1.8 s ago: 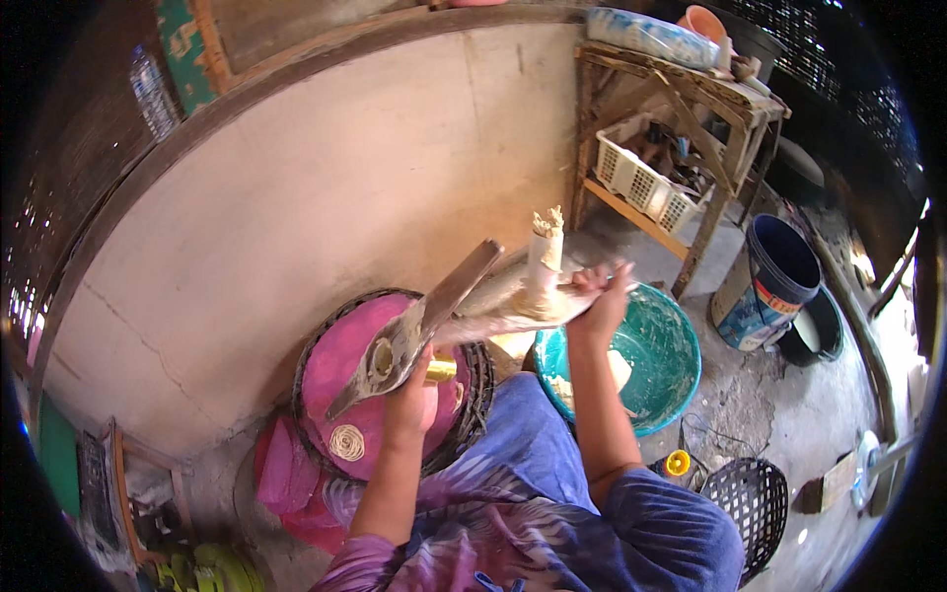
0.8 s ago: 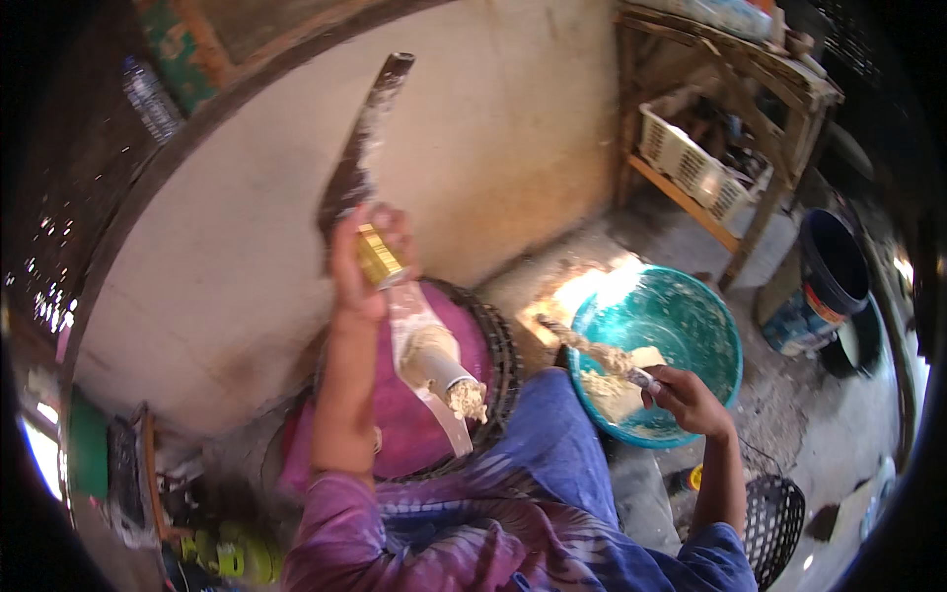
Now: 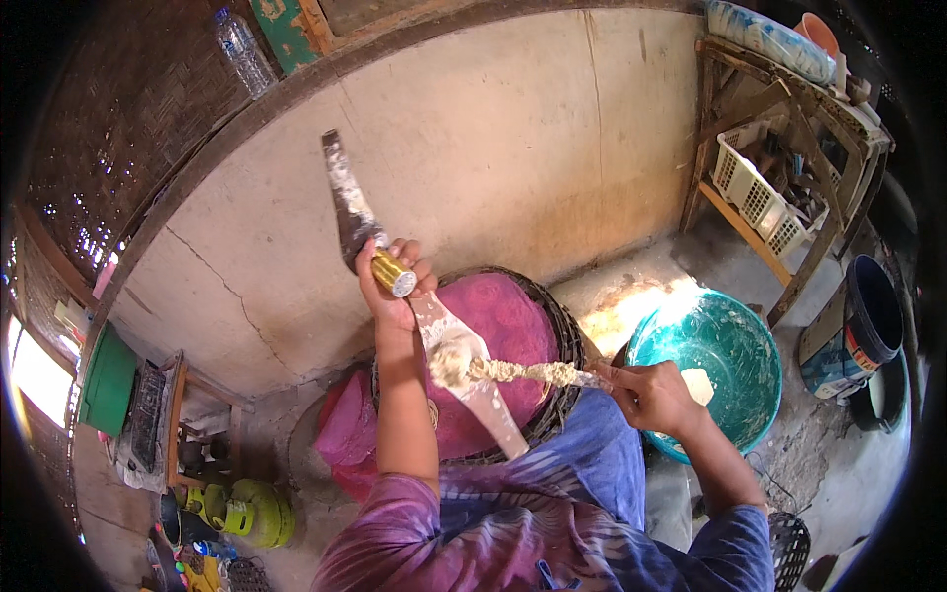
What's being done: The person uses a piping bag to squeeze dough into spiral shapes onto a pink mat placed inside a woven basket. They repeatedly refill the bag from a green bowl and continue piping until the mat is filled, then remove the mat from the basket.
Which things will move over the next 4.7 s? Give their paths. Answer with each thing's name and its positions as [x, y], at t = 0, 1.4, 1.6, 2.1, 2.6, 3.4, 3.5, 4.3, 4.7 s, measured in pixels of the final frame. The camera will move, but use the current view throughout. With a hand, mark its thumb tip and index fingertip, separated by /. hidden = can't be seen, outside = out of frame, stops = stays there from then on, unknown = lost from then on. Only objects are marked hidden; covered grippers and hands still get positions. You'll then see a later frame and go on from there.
dark wooden dough press with brass nozzle: [363, 237] [460, 310] [425, 325] [517, 351] [505, 324] [403, 302] [410, 300] [352, 290] [428, 368]
light wooden plunger with handles: [462, 363] hidden hidden [416, 338] [391, 347] [329, 382] [333, 379] [477, 402] [566, 335]
dough-covered spatula: [540, 373] [665, 394] [661, 397] [683, 386] [581, 314] [468, 311] [468, 309] [677, 427] [677, 427]
left hand: [367, 240]/[392, 255] [482, 304]/[463, 294] [464, 322]/[446, 313] [516, 338]/[506, 329] [509, 333]/[499, 309] [405, 295]/[394, 282] [405, 295]/[394, 283] [366, 307]/[377, 308] [448, 378]/[425, 347]
right hand: [613, 389]/[596, 366] [686, 405]/[686, 404] [679, 412]/[676, 409] [728, 403]/[716, 390] [642, 344]/[619, 319] [525, 368]/[498, 323] [531, 367]/[505, 321] [583, 376]/[521, 385] [576, 353]/[544, 348]

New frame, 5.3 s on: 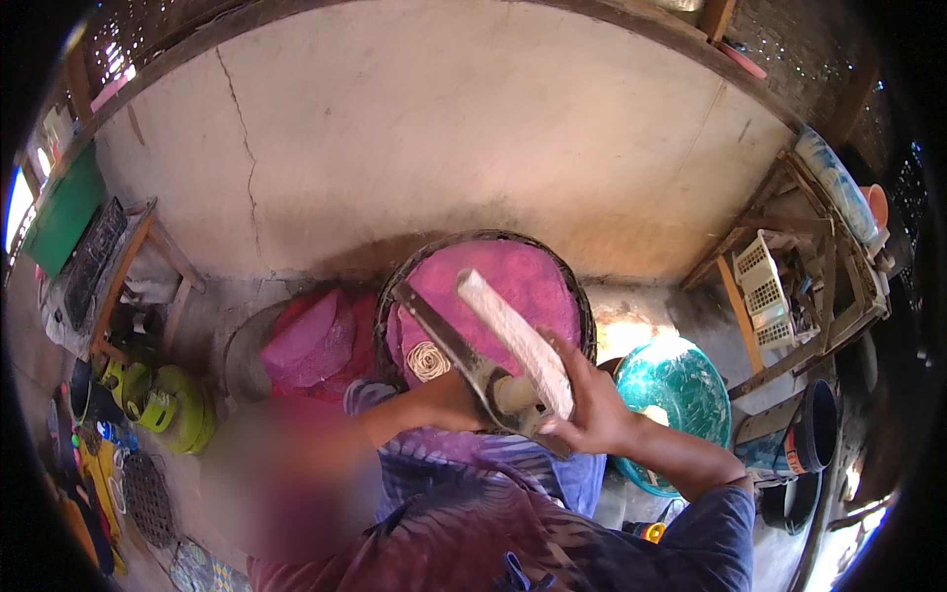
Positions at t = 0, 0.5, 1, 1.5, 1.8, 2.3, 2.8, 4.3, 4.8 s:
dark wooden dough press with brass nozzle: [491, 391] [488, 344] [469, 362] [483, 369] [488, 366] [473, 350] [505, 343] [512, 344] [554, 324]
light wooden plunger with handles: [530, 352] [530, 299] [485, 331] [499, 345] [502, 343] [484, 325] [528, 321] [526, 326] [571, 307]
left hand: [513, 422]/[523, 392] [380, 210]/[444, 200] [360, 263]/[389, 262] [376, 270]/[402, 272] [378, 271]/[393, 275] [357, 271]/[366, 276] [389, 242]/[432, 244] [412, 261]/[423, 271] [464, 231]/[496, 242]
right hand: [529, 429]/[552, 324] [585, 321]/[538, 384] [536, 346]/[535, 391] [553, 360]/[558, 408] [572, 328]/[519, 372] [516, 358]/[493, 376] [588, 329]/[568, 374] [559, 359]/[529, 370] [612, 320]/[608, 364]

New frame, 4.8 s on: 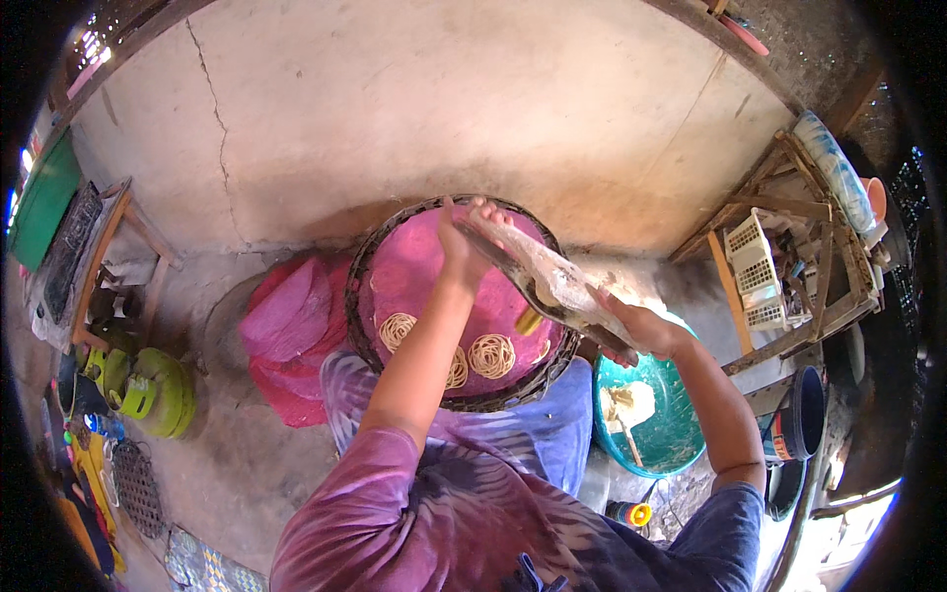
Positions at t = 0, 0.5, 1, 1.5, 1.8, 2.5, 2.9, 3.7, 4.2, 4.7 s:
dark wooden dough press with brass nozzle: [536, 295] [542, 285] [548, 303] [523, 283] [498, 281] [476, 279] [496, 293] [384, 378] [375, 459] [400, 442]
light wooden plunger with handles: [553, 277] [560, 269] [563, 288] [534, 265] [511, 263] [490, 264] [507, 280] [399, 383] [395, 457] [420, 438]
left hand: [440, 194]/[474, 206] [451, 188]/[471, 197] [464, 203]/[474, 221] [420, 200]/[432, 213] [390, 188]/[414, 203] [382, 194]/[397, 205] [397, 205]/[407, 225] [217, 259]/[247, 318] [274, 345]/[318, 408] [285, 303]/[329, 374]
right hand: [598, 293]/[593, 339] [600, 279]/[601, 324] [635, 278]/[589, 312] [570, 289]/[542, 310] [561, 270]/[544, 308] [534, 276]/[542, 301] [588, 255]/[532, 291] [562, 244]/[572, 219] [576, 299]/[578, 290] [466, 437]/[456, 427]

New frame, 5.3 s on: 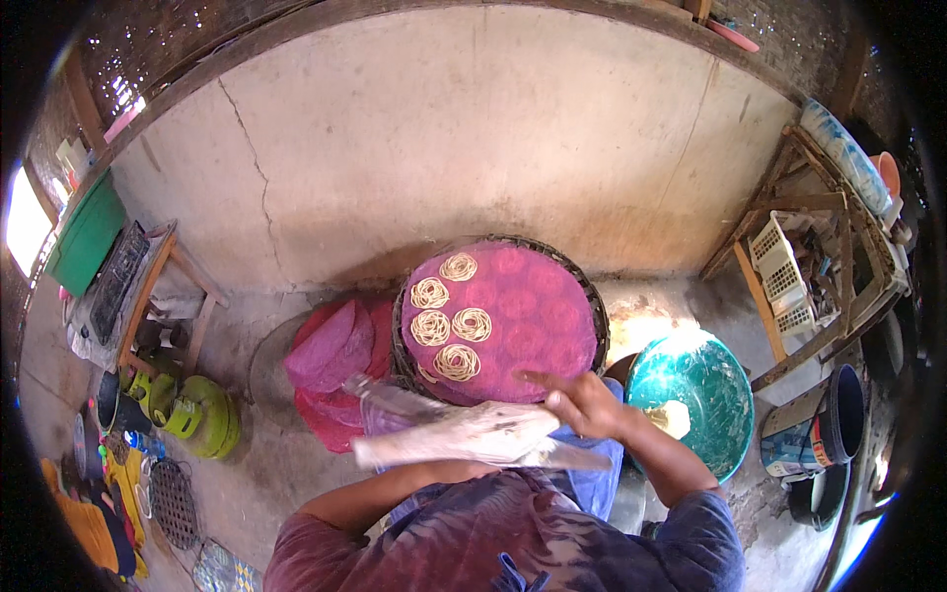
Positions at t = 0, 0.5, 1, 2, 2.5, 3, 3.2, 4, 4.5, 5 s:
dark wooden dough press with brass nozzle: [459, 426] [560, 380] [590, 307] [652, 340] [645, 338] [647, 339] [645, 304] [578, 296] [543, 240] [551, 233]
light wooden plunger with handles: [481, 435] [573, 359] [702, 348] [657, 388] [653, 387] [653, 389] [664, 373] [469, 246] [430, 279] [441, 268]
dough-covered spatula: [660, 452] [660, 452] [657, 441] [651, 423] [661, 424] [644, 418] [645, 412] [654, 312] [619, 204] [607, 275]
left hand: [523, 458]/[538, 440] [559, 407]/[525, 413] [614, 325]/[615, 290] [669, 366]/[669, 345] [662, 360]/[659, 340] [665, 360]/[658, 334] [670, 318]/[651, 286] [588, 293]/[579, 266] [556, 252]/[550, 227] [576, 240]/[573, 224]
right hand: [544, 402]/[527, 370] [537, 371]/[523, 340] [769, 351]/[761, 350] [654, 424]/[658, 422] [666, 434]/[665, 433] [651, 426]/[651, 426] [651, 427]/[654, 425] [679, 344]/[673, 314] [642, 314]/[647, 259] [617, 360]/[612, 335]

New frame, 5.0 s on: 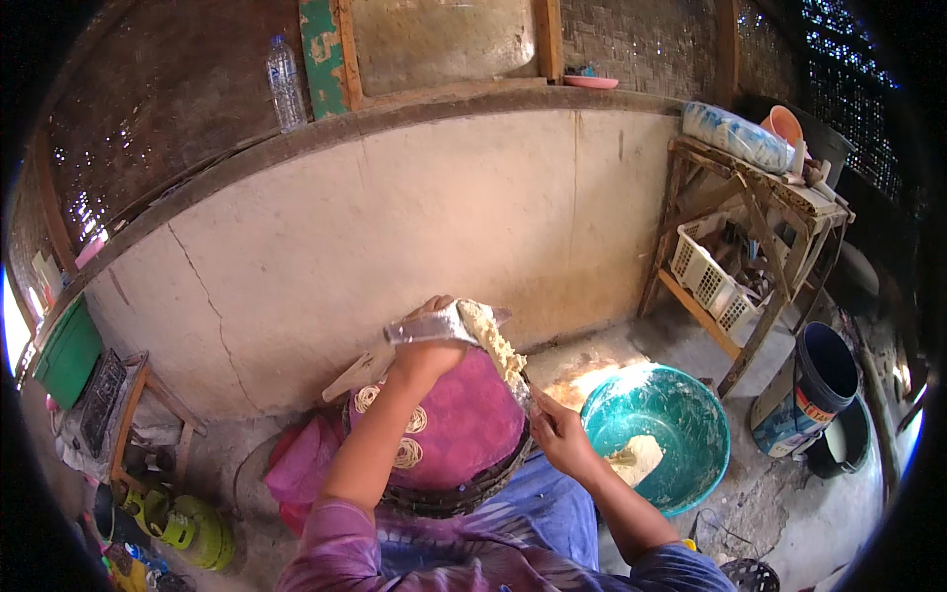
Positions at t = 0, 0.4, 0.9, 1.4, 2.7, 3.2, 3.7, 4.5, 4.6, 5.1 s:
dark wooden dough press with brass nozzle: [444, 326] [377, 276] [389, 345] [447, 455] [426, 418] [434, 421] [467, 410] [466, 390] [453, 388] [444, 391]
light wooden plunger with handles: [360, 373] [408, 362] [527, 414] [454, 413] [432, 395] [444, 403] [475, 389] [473, 371] [461, 368] [448, 372]
dough-covered spatula: [496, 348] [622, 468] [627, 483] stops
left hand: [467, 326]/[461, 313] [417, 298]/[411, 275] [422, 355]/[419, 341] [474, 477]/[483, 441] [339, 362]/[358, 363] [355, 355]/[371, 368] [386, 349]/[398, 354] [377, 328]/[395, 340] [366, 328]/[383, 338] [361, 348]/[370, 351]
right hand: [535, 417]/[527, 397] [627, 474]/[626, 466] [553, 396]/[505, 426] [484, 461]/[468, 383] [466, 401]/[504, 438] [486, 412]/[509, 439] [511, 390]/[541, 432] [511, 377]/[524, 407] [500, 371]/[520, 409] [469, 374]/[502, 399]

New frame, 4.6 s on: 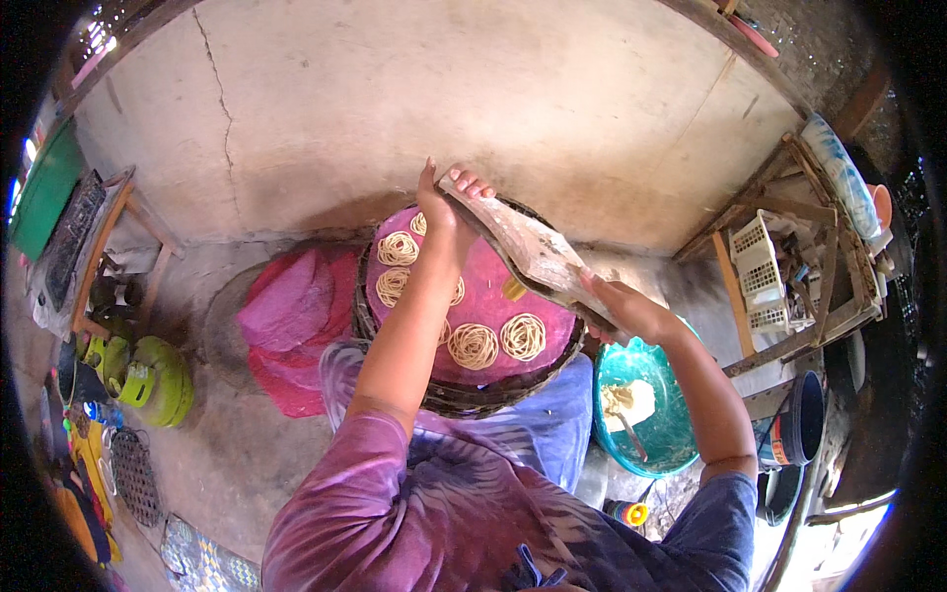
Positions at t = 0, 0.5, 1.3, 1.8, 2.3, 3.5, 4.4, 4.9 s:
dark wooden dough press with brass nozzle: [521, 272] [504, 270] [519, 269] [526, 259] [551, 300] [424, 480] [413, 485] [410, 478]
light wooden plunger with handles: [539, 252] [516, 249] [528, 250] [538, 243] [561, 286] [441, 479] [435, 482] [429, 473]
woven basket with pink mat: [472, 303] [472, 303] [472, 303] [472, 303] [476, 299] [453, 304] stops
left hand: [427, 163]/[448, 182] [407, 185]/[421, 192] [478, 225]/[487, 246] [493, 248]/[493, 259] [480, 314]/[474, 269] [441, 489]/[446, 457] [439, 489]/[439, 467] [439, 484]/[441, 457]
right hand: [588, 275]/[584, 322] [551, 264]/[565, 301] [577, 268]/[570, 300] [575, 272]/[563, 291] [597, 336]/[577, 344] [514, 394]/[493, 386] [476, 350]/[455, 343] [475, 366]/[460, 354]

